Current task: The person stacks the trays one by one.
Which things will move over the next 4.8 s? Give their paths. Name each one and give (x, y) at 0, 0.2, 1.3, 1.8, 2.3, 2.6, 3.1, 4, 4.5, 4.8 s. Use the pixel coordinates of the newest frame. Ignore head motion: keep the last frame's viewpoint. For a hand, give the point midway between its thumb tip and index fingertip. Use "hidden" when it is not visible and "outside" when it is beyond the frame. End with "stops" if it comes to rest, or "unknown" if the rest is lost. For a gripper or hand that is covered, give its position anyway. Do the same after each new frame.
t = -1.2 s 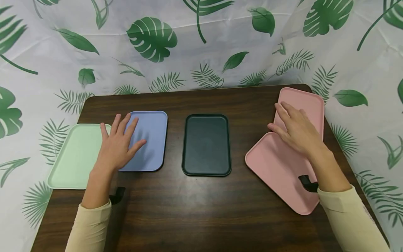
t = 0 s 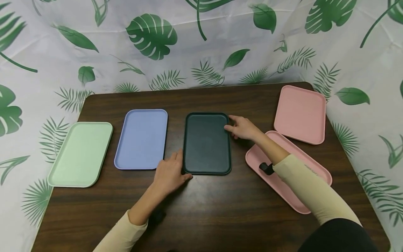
dark green tray: (207, 143) (207, 144) (204, 132) (206, 130) (206, 131) (206, 130) (207, 130) (213, 132) stops
left hand: (189, 163) (189, 162) (187, 152) (188, 148) (188, 148) (188, 148) (188, 149) (185, 153) (191, 154) (215, 154)
right hand: (229, 121) (228, 122) (224, 110) (223, 109) (223, 110) (223, 110) (223, 110) (226, 110) (260, 116) (309, 136)

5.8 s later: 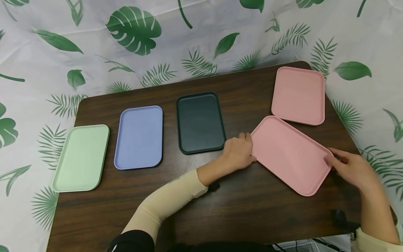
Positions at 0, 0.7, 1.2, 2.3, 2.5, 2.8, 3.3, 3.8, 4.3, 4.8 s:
pink tray: (290, 155) (289, 156) (284, 152) (228, 132) (217, 128) (205, 124) (199, 120) stops
left hand: (253, 148) (253, 151) (249, 144) (195, 110) (188, 106) (180, 100) (179, 95) stops
right hand: (330, 152) (330, 154) (325, 153) (266, 144) (254, 143) (237, 143) (225, 144) stops

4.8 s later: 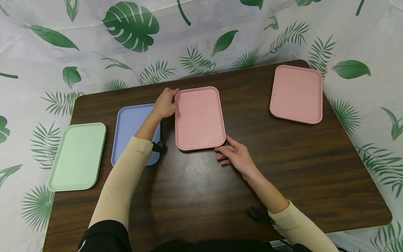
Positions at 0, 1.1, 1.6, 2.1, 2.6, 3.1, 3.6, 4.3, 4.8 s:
left hand: (179, 95) (178, 97) (178, 97) (174, 96) (154, 124) (124, 154) (110, 169) (115, 166) (116, 162)
right hand: (224, 141) (224, 141) (223, 141) (225, 140) (234, 133) (214, 119) (176, 115) (160, 127) (161, 131)

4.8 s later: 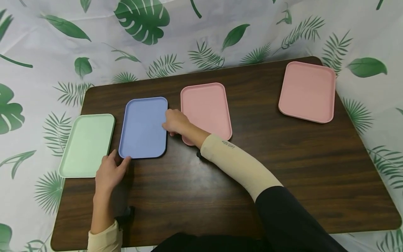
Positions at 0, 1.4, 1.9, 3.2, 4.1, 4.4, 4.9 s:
blue tray: (144, 127) (144, 130) (144, 125) (190, 112) (206, 112) stops
left hand: (124, 154) (126, 157) (126, 154) (170, 143) (189, 140) stops
right hand: (169, 125) (168, 126) (170, 120) (213, 101) (228, 101) stops

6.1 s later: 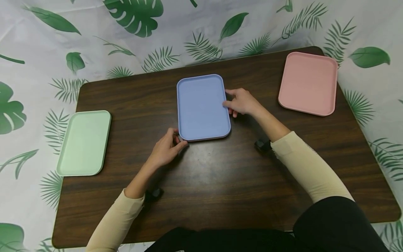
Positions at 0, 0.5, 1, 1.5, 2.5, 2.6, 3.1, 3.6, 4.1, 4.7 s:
pink tray: (309, 83) (309, 83) (309, 83) (309, 83) (308, 83) (308, 82) (306, 83) (304, 84) (303, 81) (288, 77)
left hand: (185, 137) (181, 139) (212, 125) (274, 120) (288, 106) (288, 106) (283, 104) (274, 101) (271, 102) (257, 102)
right hand: (225, 97) (238, 100) (292, 86) (343, 79) (338, 88) (338, 89) (328, 91) (327, 92) (327, 89) (315, 83)

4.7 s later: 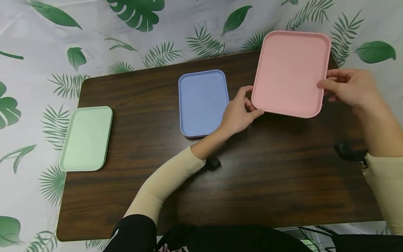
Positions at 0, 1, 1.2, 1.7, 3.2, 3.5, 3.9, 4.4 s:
pink tray: (292, 74) (240, 90) (228, 94) (209, 97) (204, 101) stops
left hand: (260, 99) (216, 124) (205, 128) (187, 130) stops
right hand: (320, 79) (271, 89) (257, 92) (237, 96) (228, 99) stops

